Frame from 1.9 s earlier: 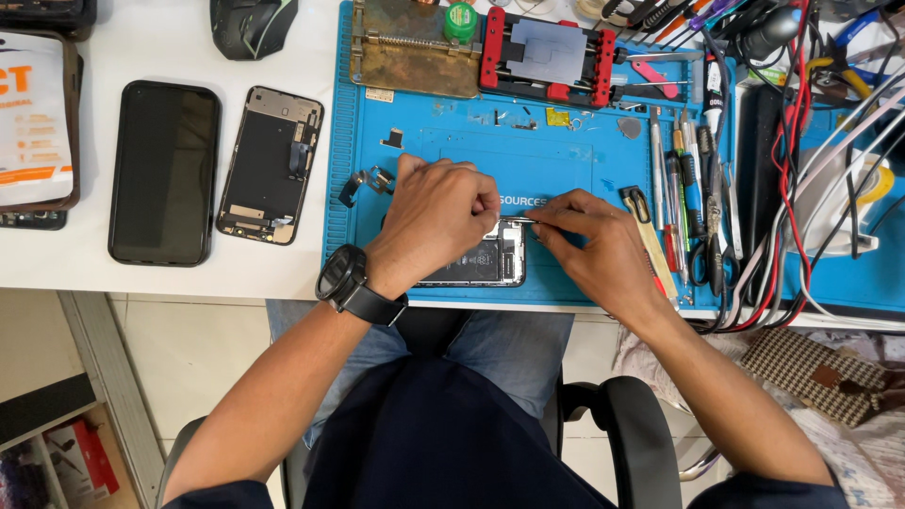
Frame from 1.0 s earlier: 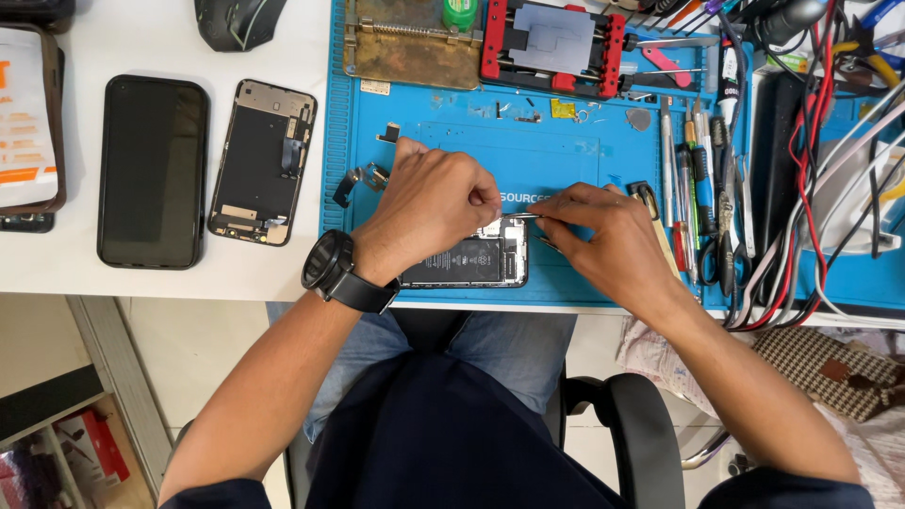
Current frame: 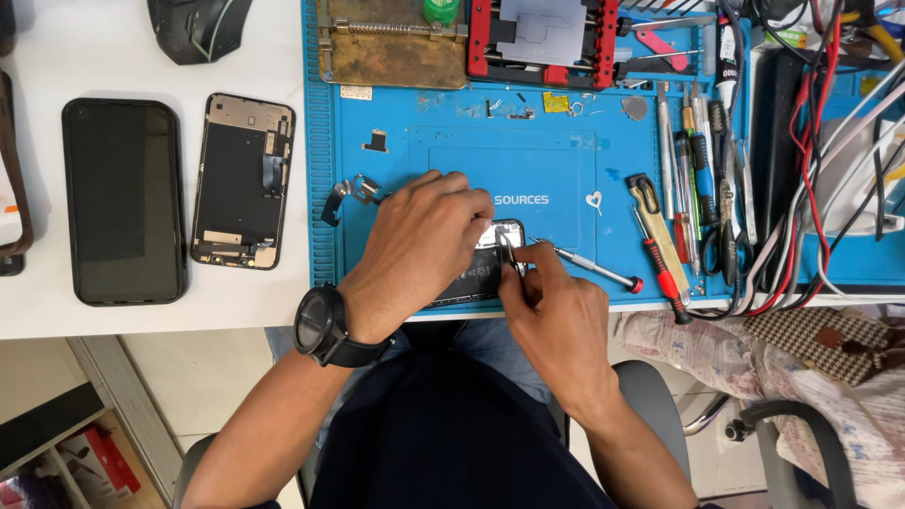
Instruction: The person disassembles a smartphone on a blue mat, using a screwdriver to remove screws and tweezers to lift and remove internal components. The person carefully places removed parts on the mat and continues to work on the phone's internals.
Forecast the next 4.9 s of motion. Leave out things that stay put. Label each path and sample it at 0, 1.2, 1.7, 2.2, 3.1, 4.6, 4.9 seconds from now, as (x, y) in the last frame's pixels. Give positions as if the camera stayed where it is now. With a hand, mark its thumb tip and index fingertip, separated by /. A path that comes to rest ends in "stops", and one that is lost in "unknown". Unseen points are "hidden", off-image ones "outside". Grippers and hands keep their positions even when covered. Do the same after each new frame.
curved metal tweezers: (511, 257) (506, 257) (507, 255) (507, 256) (512, 256) (520, 219) (521, 220)
opened smartphone body with exposed battery: (472, 270) (464, 273) (464, 273) (465, 272) (466, 271) (452, 261) (452, 261)
left hand: (476, 221)/(475, 228) (487, 215)/(475, 225) (488, 216)/(477, 222) (488, 211)/(471, 224) (477, 207)/(468, 225) (514, 269)/(498, 230) (514, 265)/(499, 230)
right hand: (512, 272)/(512, 263) (509, 272)/(511, 263) (509, 271)/(510, 262) (509, 271)/(510, 262) (513, 270)/(516, 259) (538, 224)/(526, 217) (539, 225)/(527, 218)

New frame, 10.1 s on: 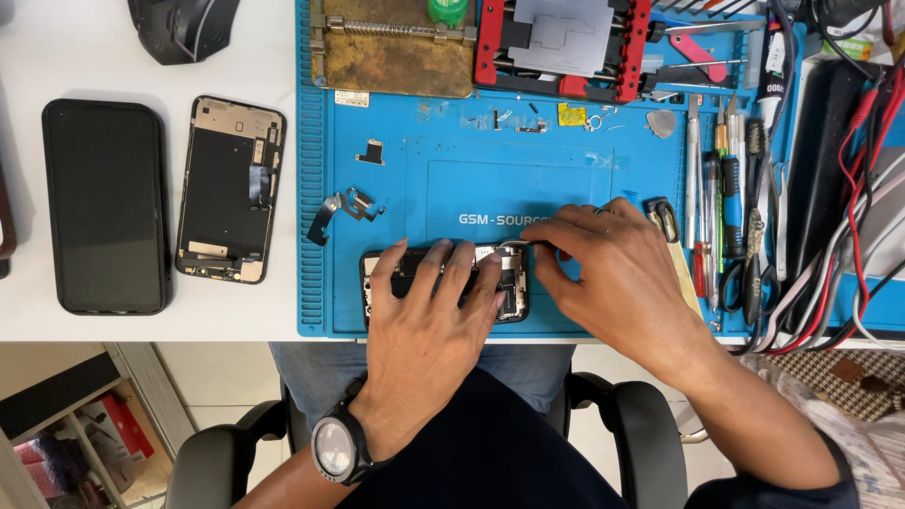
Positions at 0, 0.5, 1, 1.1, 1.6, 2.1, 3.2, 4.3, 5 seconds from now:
curved metal tweezers: (529, 243) (537, 245) (553, 245) (555, 245) (546, 268) (524, 277) (529, 278) (522, 248) (518, 248)
left hand: (499, 284)/(493, 259) (497, 285)/(492, 263) (486, 286)/(481, 268) (485, 282)/(482, 267) (446, 274)/(489, 258) (488, 282)/(487, 288) (482, 286)/(489, 261) (482, 310)/(467, 262) (490, 325)/(467, 264)
right hand: (540, 244)/(524, 233) (544, 250)/(525, 236) (550, 249)/(532, 236) (551, 249)/(538, 237) (548, 275)/(534, 263) (541, 282)/(526, 272) (553, 282)/(548, 275) (541, 247)/(530, 242) (541, 244)/(523, 243)

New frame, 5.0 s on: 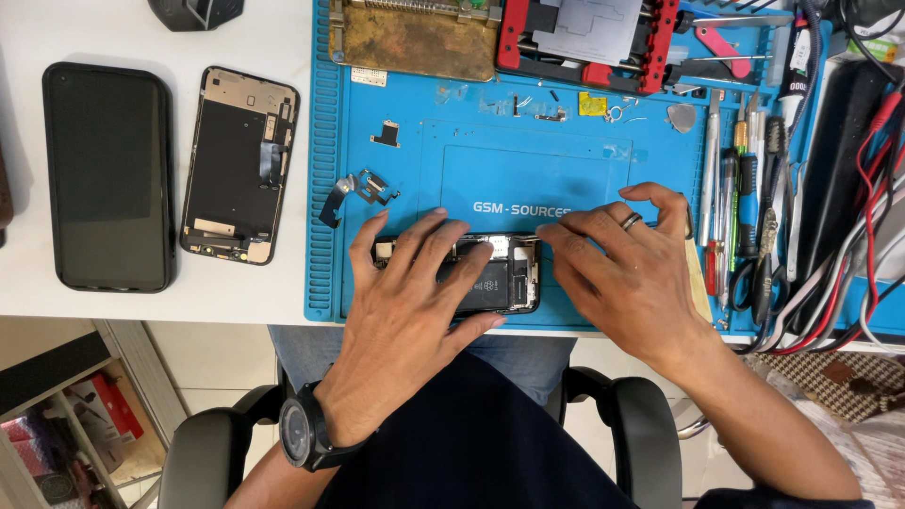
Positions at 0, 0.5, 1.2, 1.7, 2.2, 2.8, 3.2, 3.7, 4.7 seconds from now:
curved metal tweezers: (534, 238) (531, 237) (530, 237) (545, 239) (566, 276) (533, 259) (532, 259) (531, 258) (618, 285)
left hand: (502, 315)/(483, 252) (501, 315)/(482, 252) (499, 325)/(497, 244) (497, 319)/(506, 234) (493, 320)/(485, 249) stops
right hand: (558, 234)/(540, 232) (557, 235)/(540, 232) (555, 236)/(540, 232) (569, 235)/(554, 230) (561, 278)/(561, 259) (540, 272)/(541, 259) (540, 273)/(540, 258) (538, 273)/(540, 259) (606, 276)/(618, 262)

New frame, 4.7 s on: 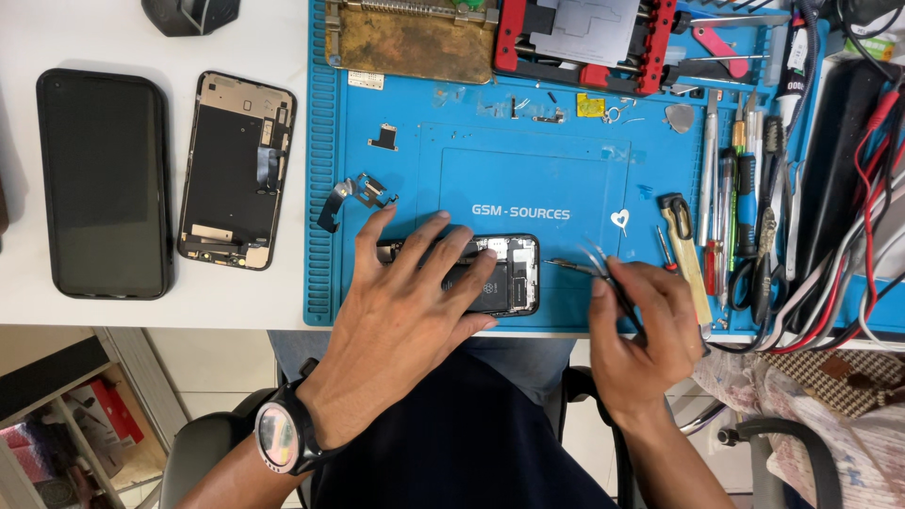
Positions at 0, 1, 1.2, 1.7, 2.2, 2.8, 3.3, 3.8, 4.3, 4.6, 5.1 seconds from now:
curved metal tweezers: (617, 288) (594, 322) stops
silver screwdriver with red cap: (580, 269) (624, 265) (652, 274) (561, 112) (538, 108) (582, 180) (679, 360) (689, 375) (690, 387) (684, 392) (631, 308)
left hand: (492, 320)/(485, 255) (489, 315)/(483, 261) (489, 315)/(482, 262) (491, 318)/(479, 265) (490, 317)/(477, 265) (495, 307)/(470, 270) (540, 344)/(527, 353) (541, 349)/(534, 366) (539, 353)/(534, 372) (534, 345)/(532, 368) (498, 327)/(493, 307)
right hand: (604, 279)/(616, 264) (655, 278)/(655, 269) (671, 288)/(679, 272) (573, 105)/(619, 33) (545, 93)/(573, 36) (612, 166)/(638, 111) (724, 357)/(785, 317) (737, 370)/(794, 337) (731, 387)/(792, 350) (719, 388)/(781, 361) (645, 303)/(681, 269)

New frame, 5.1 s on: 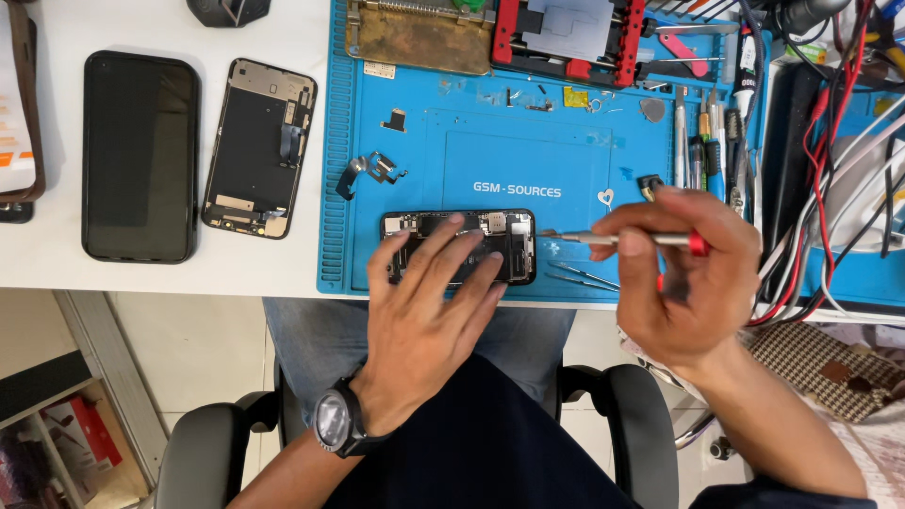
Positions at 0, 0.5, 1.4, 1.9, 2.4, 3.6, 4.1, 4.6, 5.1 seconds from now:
curved metal tweezers: (583, 277) hidden hidden hidden hidden hidden (579, 289) (579, 236) (570, 221)
silver screwdriver with red cap: (622, 239) (564, 206) (559, 207) (559, 206) (526, 203) hidden hidden hidden hidden
left hand: (503, 283)/(498, 263) (510, 292)/(509, 265) (509, 291)/(508, 264) (509, 290)/(509, 264) (511, 291)/(509, 265) (522, 212)/(498, 165) (528, 210)/(540, 168) (523, 214)/(542, 164) (490, 216)/(556, 170)
right hand: (634, 236)/(662, 200) (564, 203)/(574, 166) (557, 206)/(566, 168) (547, 209)/(555, 171) (529, 210)/(518, 175) (528, 226)/(504, 123) (594, 297)/(604, 282) (589, 258)/(577, 224) (569, 229)/(562, 210)

